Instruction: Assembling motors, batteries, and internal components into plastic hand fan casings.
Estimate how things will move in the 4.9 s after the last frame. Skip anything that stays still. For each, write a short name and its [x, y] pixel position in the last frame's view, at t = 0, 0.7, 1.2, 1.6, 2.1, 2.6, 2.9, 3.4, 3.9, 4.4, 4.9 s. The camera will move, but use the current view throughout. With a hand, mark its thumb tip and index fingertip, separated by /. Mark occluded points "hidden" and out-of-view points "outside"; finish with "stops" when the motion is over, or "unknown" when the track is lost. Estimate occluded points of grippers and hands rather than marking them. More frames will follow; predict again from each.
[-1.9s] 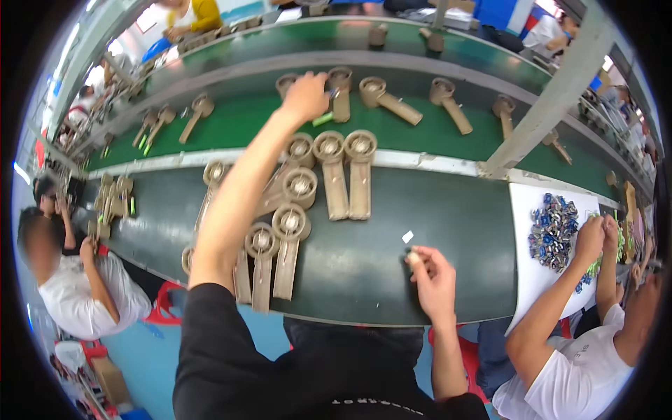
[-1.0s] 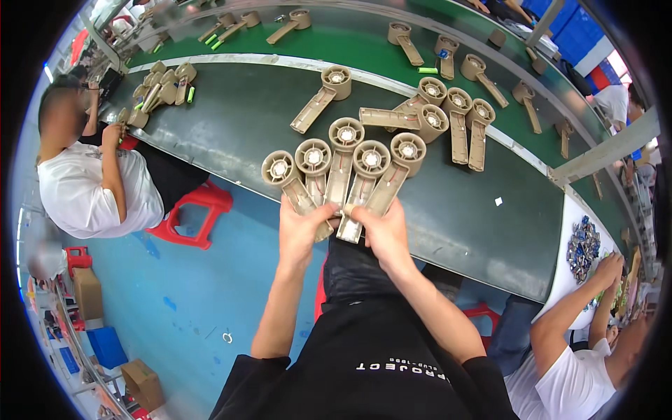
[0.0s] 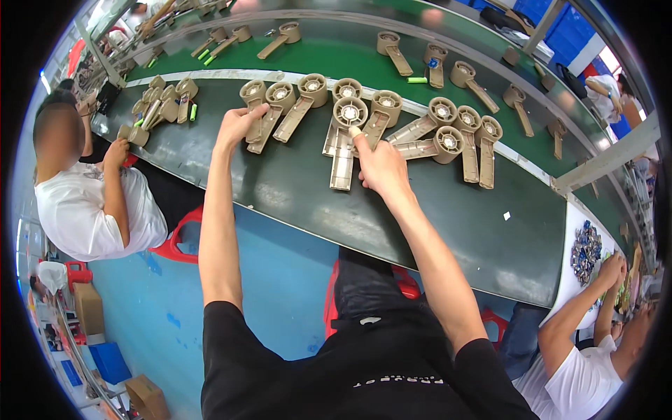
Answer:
tan fan casing: [394, 51] [375, 53] [341, 87] [267, 200] [285, 194] stops
tan fan casing: [472, 84] [472, 84] [446, 78] [481, 128] [387, 216] [392, 213] [392, 213] [394, 212] [395, 211] [449, 226] [396, 204]
bunch of green batteries with circuit boards: hidden hidden hidden hidden hidden hidden hidden [591, 293] [618, 265] [536, 227] [536, 227]
left hand: [264, 108]/[261, 116] [381, 59]/[372, 68] [303, 104]/[310, 112] [250, 223]/[257, 224] [382, 213]/[374, 183] [399, 203]/[395, 176] [395, 208]/[394, 180] [396, 204]/[392, 175] [399, 206]/[396, 175] [452, 224]/[456, 194] [397, 178]/[403, 144]
right hand: [353, 134]/[364, 161] [467, 163]/[459, 179] [465, 92]/[467, 96] [490, 163]/[486, 168] [444, 259]/[441, 252] [600, 278]/[609, 277] [578, 292]/[591, 292] [585, 286]/[585, 294] [621, 264]/[621, 270] [563, 214]/[563, 210] [555, 204]/[554, 197]

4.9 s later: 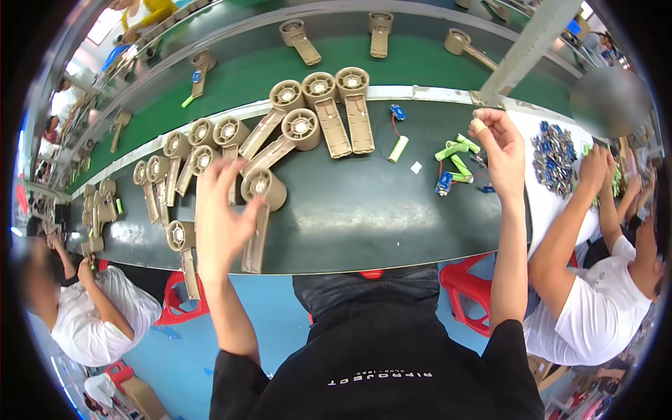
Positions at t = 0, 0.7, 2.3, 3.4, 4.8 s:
tan fan casing: [299, 40] [284, 43] [388, 197] [388, 197] [305, 124]
green battery with blue circuit board: [398, 136] [393, 135] [354, 248] [374, 205] [282, 136]
left hand: [255, 196]/[242, 162] [277, 64]/[280, 72] [367, 191]/[371, 193] [367, 214]/[372, 187] [292, 145]/[284, 114]
right hand: [475, 123]/[472, 115] [386, 116]/[395, 102] [386, 202]/[385, 193] [386, 201]/[386, 194] [442, 205]/[446, 191]

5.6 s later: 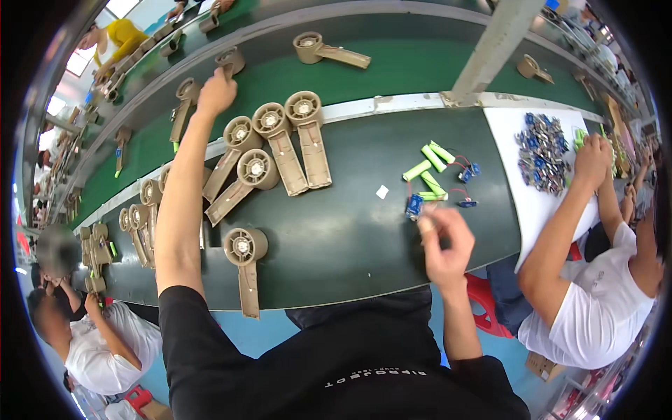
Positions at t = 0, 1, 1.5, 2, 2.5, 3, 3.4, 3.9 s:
tan fan casing: [228, 66] [344, 231] [345, 234] [340, 250] stops
green battery with blue circuit board: [446, 196] [454, 223] [453, 231] [328, 278] [316, 254] [319, 242] [328, 246] [333, 245]
left hand: [231, 80]/[219, 69] [360, 269]/[336, 231] [353, 273]/[333, 236] [331, 276]/[334, 247] [333, 247]/[333, 245] [325, 242]/[330, 227] [330, 251]/[327, 232] [333, 250]/[332, 231]
right hand: [428, 218]/[429, 207] [453, 217]/[457, 204] [468, 224]/[471, 209] [384, 249]/[376, 229] [353, 247]/[351, 234] [347, 237]/[344, 233] stops

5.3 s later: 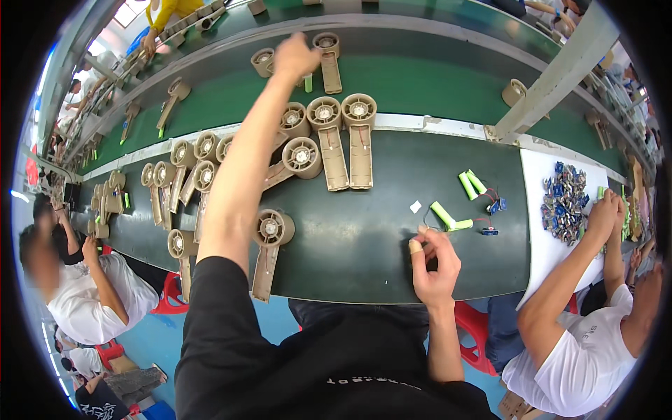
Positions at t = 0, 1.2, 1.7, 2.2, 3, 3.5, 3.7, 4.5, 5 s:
tan fan casing: [273, 64] [236, 79] stops
tan fan casing: [329, 59] [329, 59] [329, 59] [329, 59] [329, 59] [329, 59] [329, 59] [367, 244] [304, 48]
green battery with blue circuit board: [308, 80] [231, 108] stops
green battery with blue circuit board: [437, 223] [442, 280] [332, 274] [337, 258] [353, 258] [357, 256] [355, 255] [356, 251] [293, 67]
left hand: [312, 46]/[293, 38] [413, 266]/[422, 222] [348, 261]/[355, 251] [359, 246]/[359, 251] [352, 262]/[353, 243] [355, 262]/[355, 242] [353, 262]/[355, 242] [362, 265]/[354, 237] [300, 50]/[292, 37]
right hand: [414, 243]/[420, 228] [456, 269]/[468, 248] [413, 264]/[415, 248] [376, 255]/[373, 244] [369, 253]/[370, 248] [372, 251]/[372, 247] [371, 250]/[372, 247] [421, 241]/[423, 230] [486, 233]/[498, 222]

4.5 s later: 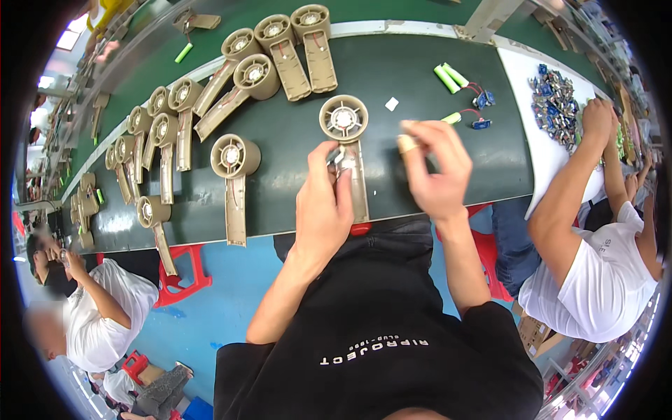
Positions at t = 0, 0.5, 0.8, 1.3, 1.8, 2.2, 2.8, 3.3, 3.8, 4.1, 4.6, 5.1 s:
tan fan casing: [349, 149] outside [141, 65] stops
tan fan casing: outside outside outside [389, 0] [369, 147] [369, 147] [369, 147] [369, 147] [369, 147] [369, 147] [369, 147] outside
green battery with blue circuit board: [338, 163] [243, 0] [233, 7] [216, 19] [216, 19] [216, 19] [216, 19] [216, 19] hidden hidden hidden hidden
green battery with blue circuit board: [462, 120] [462, 120] [465, 121] [496, 146] [443, 204] [336, 185] [329, 179] [345, 159] [347, 156] [345, 158] [347, 157] [233, 2]
left hand: [347, 180]/[334, 148] outside outside outside [372, 192]/[403, 120] [352, 174]/[358, 155] [347, 147]/[355, 145] [347, 166]/[346, 140] [350, 166]/[349, 138] [351, 166]/[350, 138] [352, 169]/[346, 138] [249, 26]/outside
right hand: [411, 140]/[411, 124] [482, 135]/[493, 122] [485, 138]/[488, 132] [504, 154]/[498, 140] [450, 189]/[440, 168] [416, 156]/[411, 146] [372, 149]/[367, 141] [367, 149]/[367, 144] [367, 150]/[369, 143] [366, 149]/[367, 144] [366, 150]/[364, 141] [482, 117]/[478, 87]

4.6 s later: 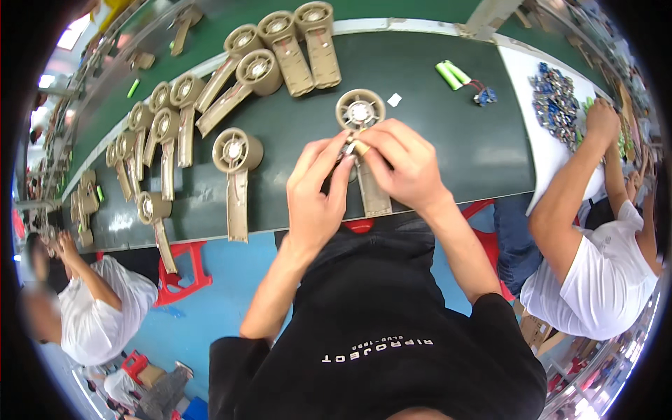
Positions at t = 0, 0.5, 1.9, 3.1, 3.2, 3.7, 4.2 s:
tan fan casing: [237, 175] [237, 175] [344, 146] [367, 142] stops
tan fan casing: [366, 144] outside [207, 6] stops
green battery with blue circuit board: [350, 148] outside [196, 33] [196, 33] [196, 33] [196, 33] hidden
green battery with blue circuit board: [464, 78] [461, 86] [454, 131] [335, 203] [336, 203] [339, 168] [347, 152]
left hand: [353, 163]/[347, 132] [249, 21]/outside [357, 133]/[335, 81] [351, 134]/[349, 143] [345, 133]/[347, 142] [341, 155]/[337, 127] [348, 156]/[347, 131]
right hand: [367, 144]/[365, 135] [482, 112]/[478, 82] [491, 108]/[464, 86] [367, 148]/[370, 138] stops

